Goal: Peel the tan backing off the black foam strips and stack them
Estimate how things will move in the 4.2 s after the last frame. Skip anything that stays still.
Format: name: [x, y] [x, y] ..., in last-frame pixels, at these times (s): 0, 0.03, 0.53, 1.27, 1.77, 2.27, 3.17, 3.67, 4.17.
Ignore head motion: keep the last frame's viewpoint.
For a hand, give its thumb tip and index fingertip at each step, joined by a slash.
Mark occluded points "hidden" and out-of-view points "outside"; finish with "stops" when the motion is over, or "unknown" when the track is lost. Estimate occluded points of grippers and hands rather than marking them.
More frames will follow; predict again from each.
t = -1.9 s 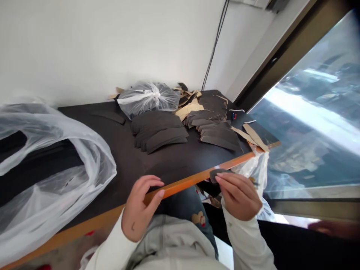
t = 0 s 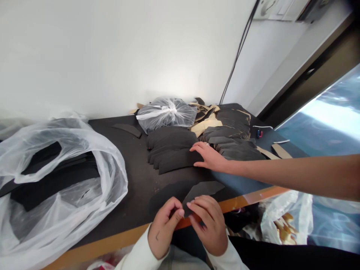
black foam strip with adhesive side: [201, 191] [201, 189] [195, 183] [195, 182] [194, 189] [199, 189] [199, 191] [201, 190] [202, 190]
bunch of black foam strips: [177, 156] [177, 156] [177, 156] [177, 156] [177, 156] [177, 156] [176, 171] [181, 168] [179, 163]
left hand: [184, 208]/[181, 216] [184, 208]/[181, 216] [180, 207]/[180, 216] [180, 209]/[180, 215] [163, 200]/[161, 190] [164, 202]/[163, 189] [163, 177]/[163, 163] [166, 176]/[167, 169] [165, 172]/[166, 163]
right hand: [195, 210]/[189, 206] [195, 210]/[189, 205] [195, 200]/[188, 197] [194, 200]/[186, 196] [197, 205]/[188, 200] [188, 166]/[184, 165] [198, 208]/[190, 202] [189, 175]/[187, 165] [194, 162]/[192, 158]

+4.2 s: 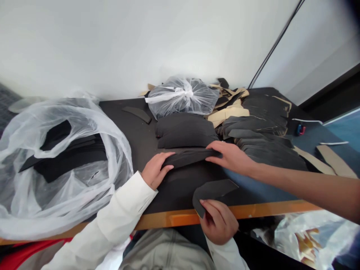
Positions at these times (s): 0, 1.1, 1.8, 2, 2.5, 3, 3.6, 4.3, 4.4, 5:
bunch of black foam strips: [190, 157] [185, 142] [187, 159] [187, 159] [189, 146] [182, 132] [183, 136] [182, 144] [182, 144] [178, 142]
left hand: [172, 164]/[175, 154] [169, 146]/[167, 138] [168, 163]/[181, 151] [168, 164]/[180, 151] [175, 160]/[178, 142] [164, 141]/[159, 132] [165, 143]/[161, 135] [166, 150]/[163, 141] [166, 151]/[164, 141] [167, 155]/[169, 135]
right hand: [207, 157]/[205, 152] [204, 205]/[200, 198] [203, 168]/[194, 158] [208, 159]/[196, 150] [201, 194]/[199, 185] [206, 207]/[200, 202] [207, 207]/[200, 200] [199, 146]/[193, 129] [200, 146]/[193, 132] [195, 145]/[186, 133]

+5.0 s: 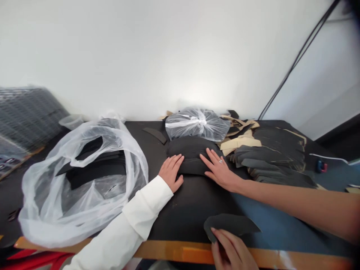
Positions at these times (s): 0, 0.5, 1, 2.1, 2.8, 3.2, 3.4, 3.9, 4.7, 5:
black foam strip with adhesive side: [231, 224] [232, 225] [231, 225] [231, 224] [233, 226] [233, 226] [233, 225] [233, 225] [216, 233] [216, 249]
curved black foam strip: hidden hidden [199, 169] [197, 168] [204, 179] [211, 178] [205, 164] [198, 173] [192, 173] [192, 173]
left hand: [180, 176]/[184, 157] [179, 174]/[180, 156] [185, 173]/[184, 161] [186, 171]/[185, 159] [187, 197]/[195, 200] [185, 198]/[195, 207] [178, 180]/[191, 175] [182, 185]/[185, 171] [195, 265]/[190, 268] outside
right hand: [208, 170]/[199, 156] [216, 167]/[209, 148] [216, 234]/[210, 227] [217, 235]/[212, 228] [217, 236]/[213, 230] [217, 237]/[213, 230] [216, 237]/[212, 229] [217, 236]/[213, 229] [203, 266]/[202, 258] outside

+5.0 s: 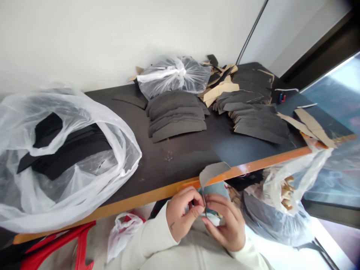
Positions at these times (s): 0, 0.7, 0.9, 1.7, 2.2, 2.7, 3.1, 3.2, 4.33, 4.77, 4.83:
black foam strip with adhesive side: [209, 175] [229, 231] [224, 229] [211, 202] [216, 194] [239, 172] [251, 174] [261, 179] [229, 225] [219, 237] [214, 231]
tan backing paper: hidden [220, 228] [215, 225] [205, 203] [202, 195] [195, 179] [194, 181] [215, 189] [223, 168] [253, 173] [281, 165]
left hand: [206, 206]/[202, 212] [219, 219]/[215, 224] [214, 218]/[212, 224] [206, 195]/[200, 204] [197, 185]/[194, 196] [170, 176]/[168, 187] [166, 177]/[165, 173] [177, 184]/[174, 175] [213, 200]/[218, 207] unknown

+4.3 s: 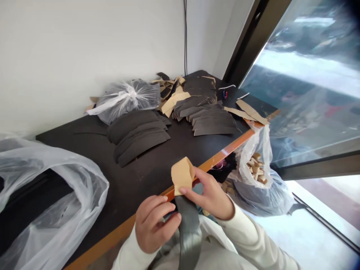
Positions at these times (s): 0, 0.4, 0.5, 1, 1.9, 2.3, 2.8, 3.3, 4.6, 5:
black foam strip with adhesive side: [190, 231] [192, 245] [186, 240] [142, 206] [157, 182] [159, 174] [158, 174] [158, 173] [156, 176] [156, 177]
tan backing paper: [182, 175] [210, 169] [230, 154] hidden hidden hidden hidden hidden hidden hidden
right hand: [181, 189]/[184, 179] [212, 167]/[211, 162] [231, 158]/[231, 155] [253, 151]/[259, 160] [171, 170]/[171, 161] [168, 166]/[168, 164] stops

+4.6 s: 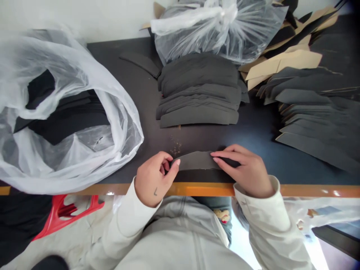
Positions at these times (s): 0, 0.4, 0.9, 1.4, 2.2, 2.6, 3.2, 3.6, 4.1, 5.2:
black foam strip with adhesive side: [196, 160] [195, 161] [193, 162] [216, 162] [217, 160] [205, 160] [206, 161] [205, 160] [203, 164] [172, 140]
plain black foam strip: [196, 162] [196, 162] [196, 162] [196, 162] [196, 162] [196, 162] [196, 162] [203, 159] [202, 158] [175, 138]
left hand: [177, 161]/[173, 164] [173, 162]/[168, 172] [173, 162]/[162, 166] [213, 202]/[208, 156] [212, 196]/[209, 156] unknown
right hand: [217, 157]/[211, 155] [217, 157]/[211, 155] [216, 157]/[212, 155] [240, 150]/[238, 145] [236, 158]/[241, 167] [235, 158]/[241, 167] [237, 159]/[240, 168] [265, 184]/[273, 195] [234, 177]/[238, 158] [203, 138]/[202, 129]

